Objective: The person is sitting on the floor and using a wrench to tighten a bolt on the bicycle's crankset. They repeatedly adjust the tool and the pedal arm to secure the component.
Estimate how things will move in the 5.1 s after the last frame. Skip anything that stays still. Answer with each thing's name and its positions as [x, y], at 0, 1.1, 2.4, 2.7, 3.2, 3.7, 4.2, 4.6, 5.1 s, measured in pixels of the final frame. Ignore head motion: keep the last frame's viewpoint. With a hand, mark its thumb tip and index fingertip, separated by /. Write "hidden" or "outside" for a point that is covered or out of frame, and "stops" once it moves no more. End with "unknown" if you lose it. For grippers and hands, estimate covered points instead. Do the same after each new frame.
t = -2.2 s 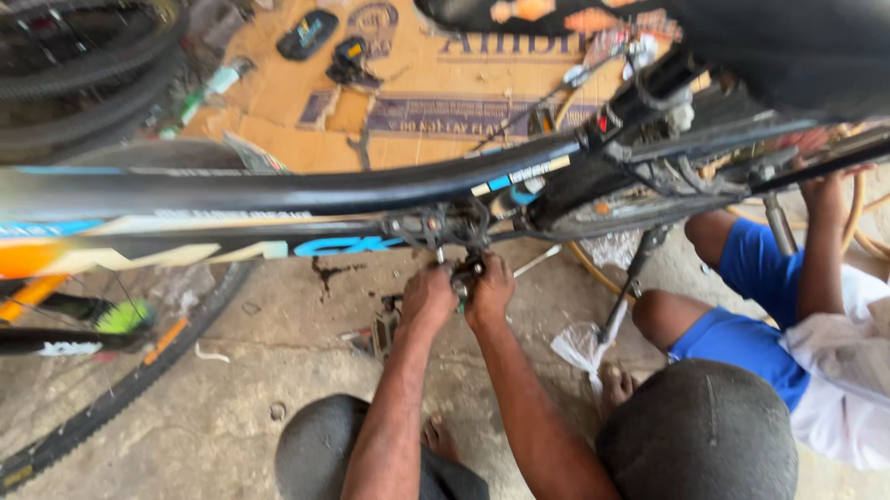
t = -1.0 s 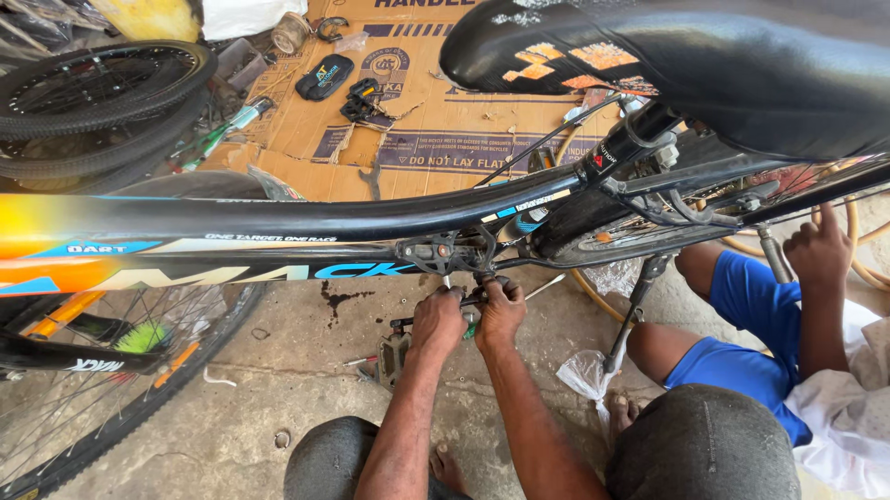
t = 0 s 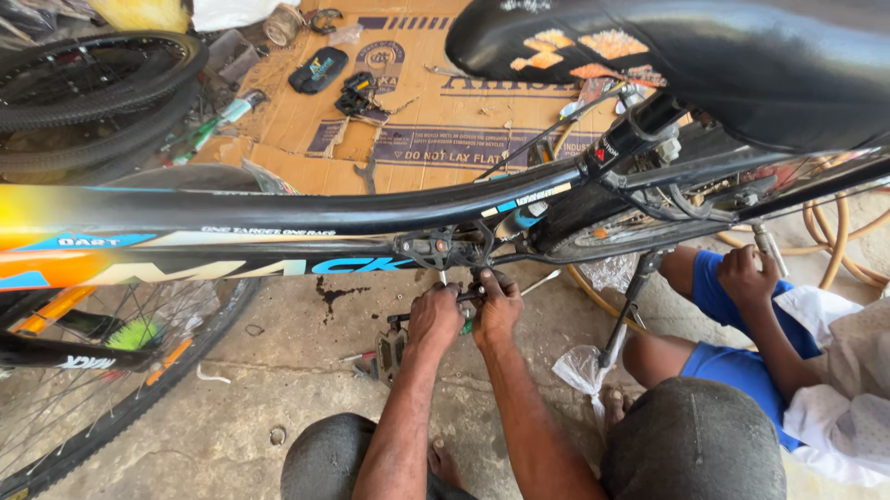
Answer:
black crank arm with pedal: [445, 306] [446, 305] [447, 304] [445, 315] [444, 311] [447, 305] [449, 307] [452, 308] [458, 319]
left hand: [455, 306]/[456, 286] [456, 306]/[459, 295] [436, 307]/[437, 306] [424, 317]/[424, 312] [465, 291]/[459, 292] [466, 276]/[473, 283] [481, 285]/[487, 282] [483, 283]/[485, 278] [495, 275]/[491, 293]
right hand: [488, 271]/[492, 274] [497, 277]/[485, 275] [487, 280]/[482, 279] [484, 284]/[492, 283] [489, 280]/[480, 281] [495, 280]/[482, 281] [500, 280]/[486, 281] [496, 282]/[491, 285] [501, 312]/[499, 306]

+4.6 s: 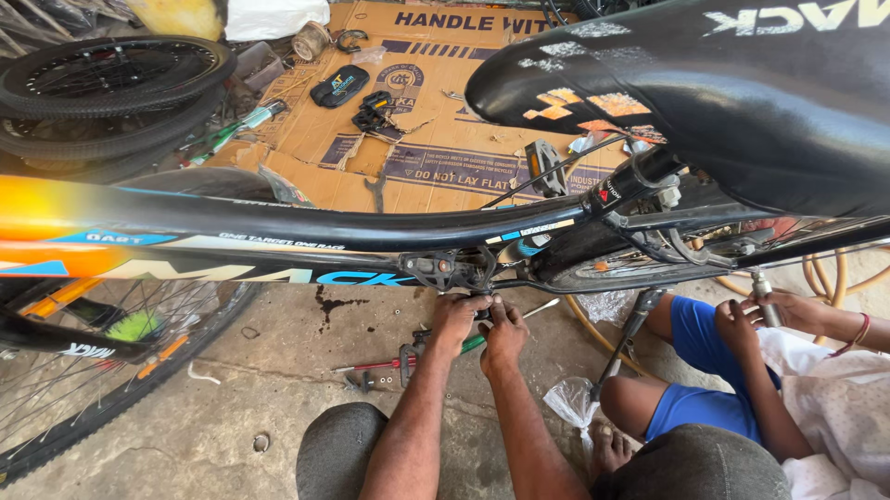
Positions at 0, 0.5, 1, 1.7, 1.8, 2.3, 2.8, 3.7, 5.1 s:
black crank arm with pedal: [453, 322] [458, 334] [460, 333] [455, 333] [454, 331] [473, 318] [481, 332] [471, 310] [450, 319]
left hand: [485, 300]/[487, 295] [498, 293]/[492, 310] [499, 299]/[487, 306] [492, 291]/[480, 300] [493, 292]/[484, 301] [478, 320]/[474, 307] [482, 318]/[483, 310] [463, 323]/[465, 303] [441, 343]/[432, 324]
right hand: [498, 299]/[493, 302] [501, 330]/[499, 324] [527, 340]/[528, 339] [512, 336]/[512, 336] [517, 336]/[516, 335] [493, 346]/[490, 338] [516, 344]/[514, 338] [501, 296]/[495, 288] [479, 298]/[481, 296]

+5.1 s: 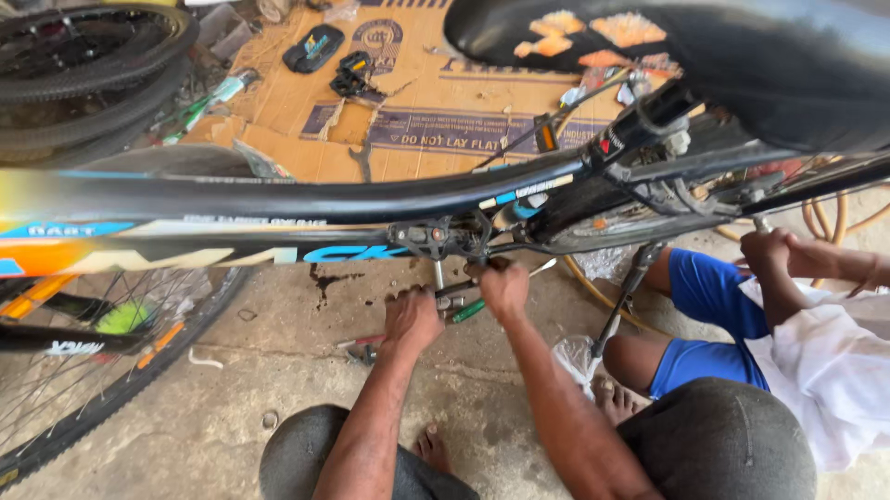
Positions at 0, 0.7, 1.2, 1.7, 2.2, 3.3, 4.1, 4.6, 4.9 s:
left hand: [440, 317]/[430, 298] [439, 296]/[438, 288] [443, 296]/[439, 289] [439, 296]/[440, 286] [441, 296]/[440, 287] [442, 298]/[442, 289] [444, 300]/[444, 287] [446, 301]/[446, 281] [447, 299]/[444, 274]
right hand: [476, 269]/[478, 267] [487, 258]/[475, 264] [488, 263]/[473, 265] [482, 266]/[479, 266] [495, 262]/[480, 264] [474, 266]/[485, 264] [490, 266]/[479, 266] [473, 266]/[490, 262] [478, 264]/[485, 264]

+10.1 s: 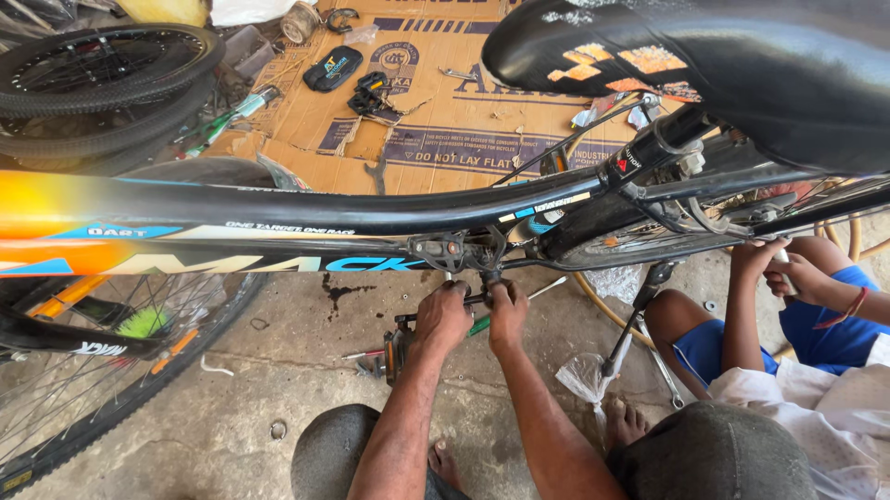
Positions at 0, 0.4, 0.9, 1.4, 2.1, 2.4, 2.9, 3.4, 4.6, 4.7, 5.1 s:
left hand: [467, 308]/[463, 288] [465, 309]/[464, 291] [468, 310]/[467, 289] [463, 307]/[467, 289] [464, 310]/[466, 294] [465, 296]/[464, 287] [452, 315]/[443, 305] [450, 316]/[436, 294] [446, 317]/[434, 292] stops

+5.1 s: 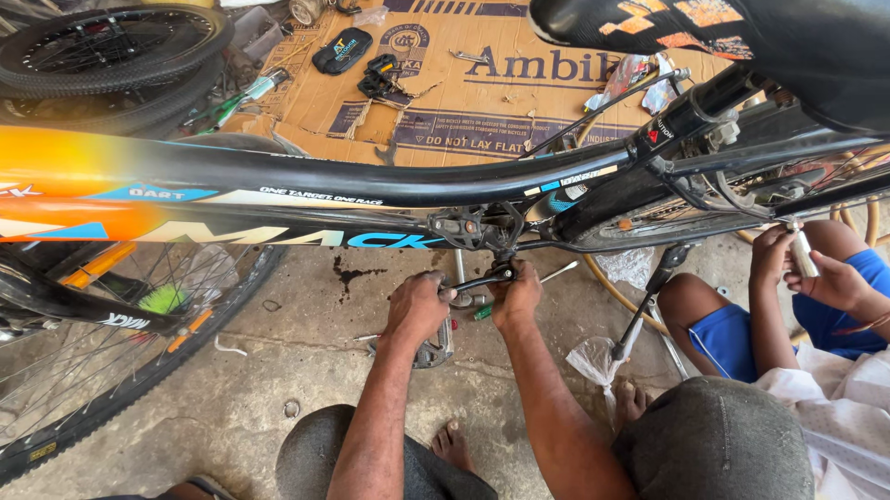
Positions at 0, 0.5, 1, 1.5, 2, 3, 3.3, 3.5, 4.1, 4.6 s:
black crank arm with pedal: [464, 286] [468, 284] [465, 285] [466, 285] [472, 284] [485, 282] [492, 278] [486, 289] [487, 295] [493, 285]
left hand: [451, 296]/[442, 279] [454, 291]/[443, 273] [450, 281]/[438, 273] [453, 289]/[441, 286] [450, 293]/[440, 280] [505, 260]/[506, 256] [511, 258]/[510, 257] [499, 259]/[503, 260] [505, 260]/[502, 255] [510, 255]/[506, 252]

